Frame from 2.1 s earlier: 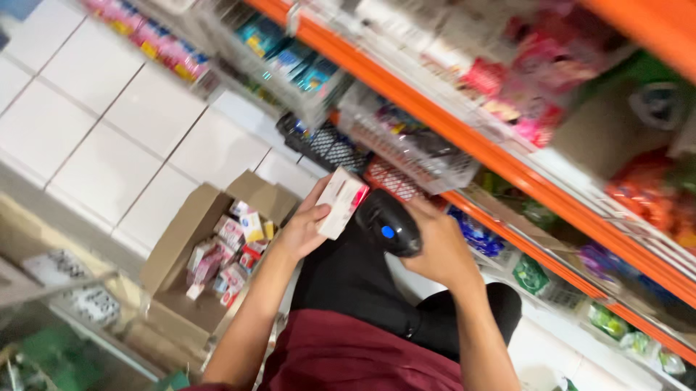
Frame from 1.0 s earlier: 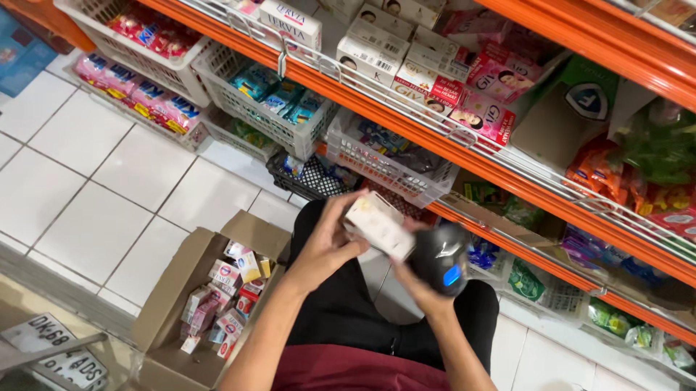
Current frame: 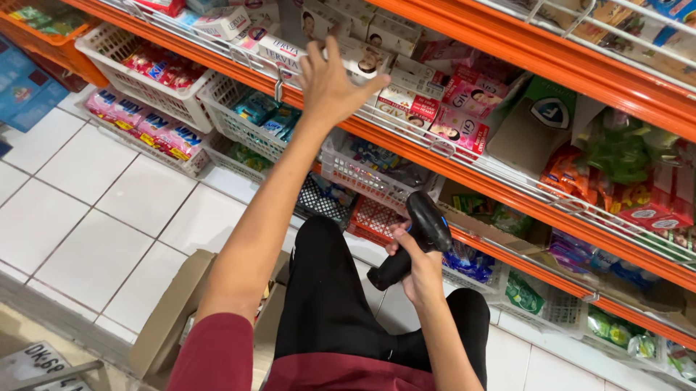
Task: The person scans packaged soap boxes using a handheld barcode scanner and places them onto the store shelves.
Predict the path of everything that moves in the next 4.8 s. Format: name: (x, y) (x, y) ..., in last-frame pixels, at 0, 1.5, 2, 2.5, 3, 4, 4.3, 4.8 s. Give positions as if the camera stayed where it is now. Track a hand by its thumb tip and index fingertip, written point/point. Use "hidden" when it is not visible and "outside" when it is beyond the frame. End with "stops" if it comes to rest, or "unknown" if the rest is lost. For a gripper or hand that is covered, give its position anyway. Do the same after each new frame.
black handheld barcode scanner: (422, 230) (412, 199) (390, 208) (313, 204) (251, 252) (266, 257) (261, 259) (246, 232)
cream soap box with a woman's face: (360, 59) (369, 65) (382, 63) hidden hidden hidden hidden hidden
white Lervia soap box: hidden hidden hidden hidden hidden (254, 322) (242, 318) (225, 249)
left hand: (381, 78)/(327, 34) (338, 71)/(369, 35) (372, 89)/(383, 32) (276, 158)/(269, 137) (265, 331)/(258, 335) (270, 321)/(265, 318) (262, 322)/(254, 312) (240, 269)/(235, 260)
right hand: (398, 232)/(404, 227) (387, 191)/(397, 188) (362, 208)/(372, 205) (300, 211)/(301, 207) (248, 271)/(253, 265) (268, 271)/(270, 260) (262, 273)/(268, 259) (240, 248)/(240, 243)

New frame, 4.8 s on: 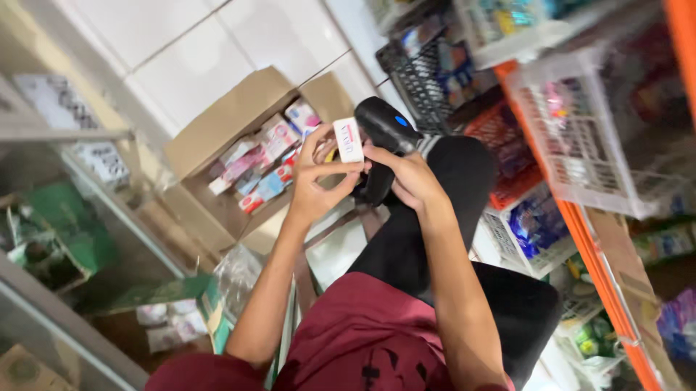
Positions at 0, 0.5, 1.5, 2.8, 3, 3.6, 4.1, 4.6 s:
black handheld barcode scanner: (385, 133) (556, 277) (645, 281) (672, 263) (683, 273) outside (691, 190) (634, 185)
white Lervia soap box: (348, 141) (513, 229) (580, 232) (611, 212) (620, 219) (650, 138) outside outside
left hand: (354, 177)/(358, 166) (506, 245)/(523, 189) (580, 217)/(578, 190) unknown
right hand: (369, 151)/(367, 141) (526, 297)/(538, 279) (595, 266)/(611, 261) (619, 244)/(645, 243) (628, 250)/(653, 250) (645, 166)/(663, 164) (633, 176)/(683, 153) (581, 178)/(609, 163)

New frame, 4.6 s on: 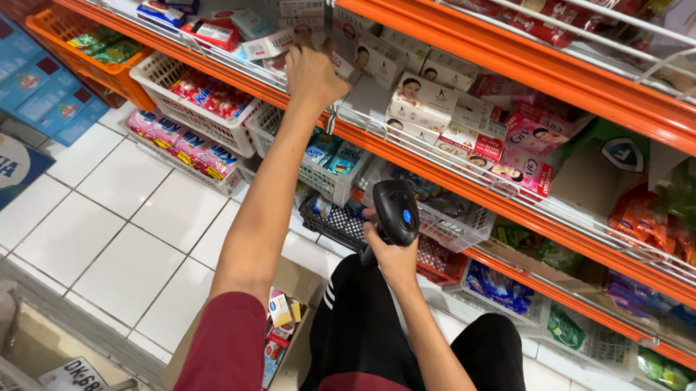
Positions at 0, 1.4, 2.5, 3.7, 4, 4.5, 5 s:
black handheld barcode scanner: (395, 214) (410, 222) (446, 235) (431, 236) (397, 237) (282, 258) (292, 259)
cream soap box with a woman's face: (422, 100) (422, 100) (357, 59) (368, 93) hidden hidden hidden
white Lervia soap box: (329, 63) (326, 66) (303, 63) stops
left hand: (349, 82)/(333, 38) (345, 83)/(326, 64) (357, 73)/(348, 39) (358, 102)/(370, 81) (334, 189)/(335, 173) (252, 327)/(251, 323) (294, 304)/(269, 297)
right hand: (365, 226)/(371, 211) (384, 233)/(389, 217) (417, 243)/(423, 233) (404, 245)/(408, 237) (376, 248)/(379, 243) (275, 278)/(279, 271) (284, 276)/(286, 270)

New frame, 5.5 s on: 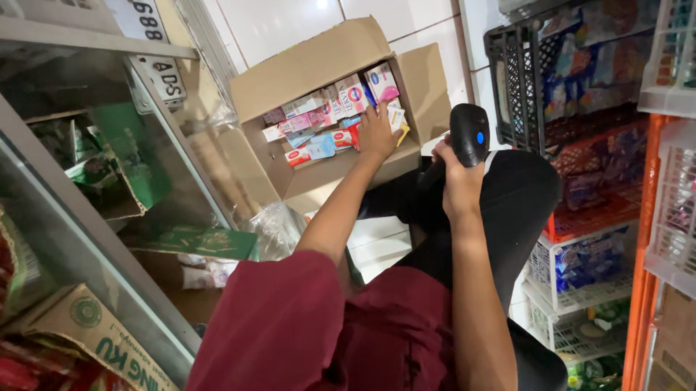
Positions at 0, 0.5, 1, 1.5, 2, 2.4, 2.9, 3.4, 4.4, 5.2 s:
black handheld barcode scanner: (468, 137) (451, 130) (458, 141) (612, 367) outside outside outside outside outside outside
white Lervia soap box: (351, 96) (345, 94) (352, 117) (601, 351) outside outside outside hidden hidden hidden
left hand: (396, 134)/(383, 100) (370, 99)/(358, 89) (360, 139)/(352, 121) (555, 327)/(601, 245) outside outside outside unknown
right hand: (438, 147)/(445, 139) (424, 140)/(431, 131) (434, 152)/(437, 146) (561, 383)/(577, 363) outside outside outside outside outside outside

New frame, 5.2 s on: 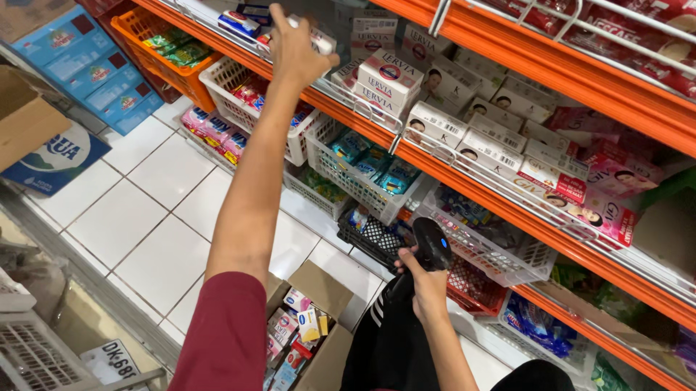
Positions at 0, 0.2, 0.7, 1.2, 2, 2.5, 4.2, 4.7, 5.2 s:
black handheld barcode scanner: (431, 247) (426, 247) (353, 82) (341, 41) (381, 46) (385, 61) (387, 58) (338, 203) (335, 285)
white Lervia soap box: (314, 38) (318, 43) (294, 44) (287, 37) (287, 37) (292, 39) (333, 74) hidden hidden
left hand: (335, 58)/(313, 27) (335, 62)/(314, 33) (342, 76)/(331, 57) (339, 85)/(327, 51) (331, 68)/(353, 56) (319, 68)/(308, 48) (357, 69)/(350, 59) (292, 219)/(292, 212) (325, 330)/(320, 331)
right hand: (403, 251)/(411, 249) (399, 252)/(406, 249) (342, 109)/(359, 83) (335, 77)/(346, 57) (369, 75)/(378, 73) (382, 90)/(399, 64) (382, 89)/(399, 67) (329, 231)/(339, 207) (326, 299)/(334, 294)

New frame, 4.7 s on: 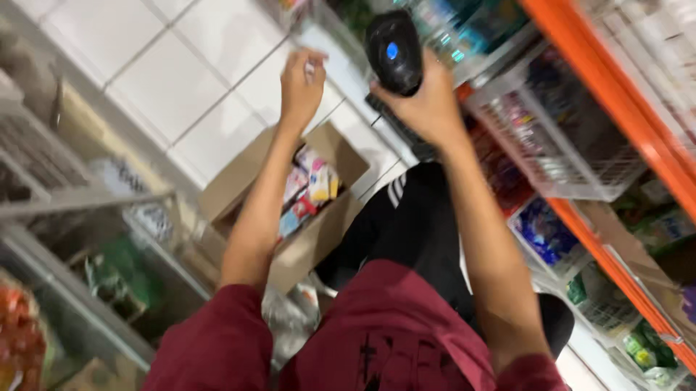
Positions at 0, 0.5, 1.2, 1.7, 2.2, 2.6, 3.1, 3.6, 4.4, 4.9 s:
black handheld barcode scanner: (394, 53) (354, 161) (342, 165) (336, 155) (331, 153) (338, 160) (407, 184) (462, 121) (438, 69) (424, 73)
white Lervia soap box: hidden (299, 187) (299, 187) (293, 176) (285, 166) (295, 146) (370, 177) (412, 138) outside outside
left hand: (319, 69)/(320, 60) (331, 202)/(325, 201) (320, 200)/(316, 201) (314, 177)/(317, 179) (305, 183)/(301, 178) (291, 158)/(301, 141) (351, 168)/(368, 144) (399, 159)/(395, 97) outside outside
right hand: (374, 91)/(393, 59) (342, 173)/(350, 169) (332, 179)/(341, 176) (325, 167)/(336, 163) (321, 166)/(328, 166) (337, 178)/(340, 163) (414, 204)/(414, 184) (419, 131)/(440, 103) (403, 71)/(412, 71) (393, 77)/(399, 77)

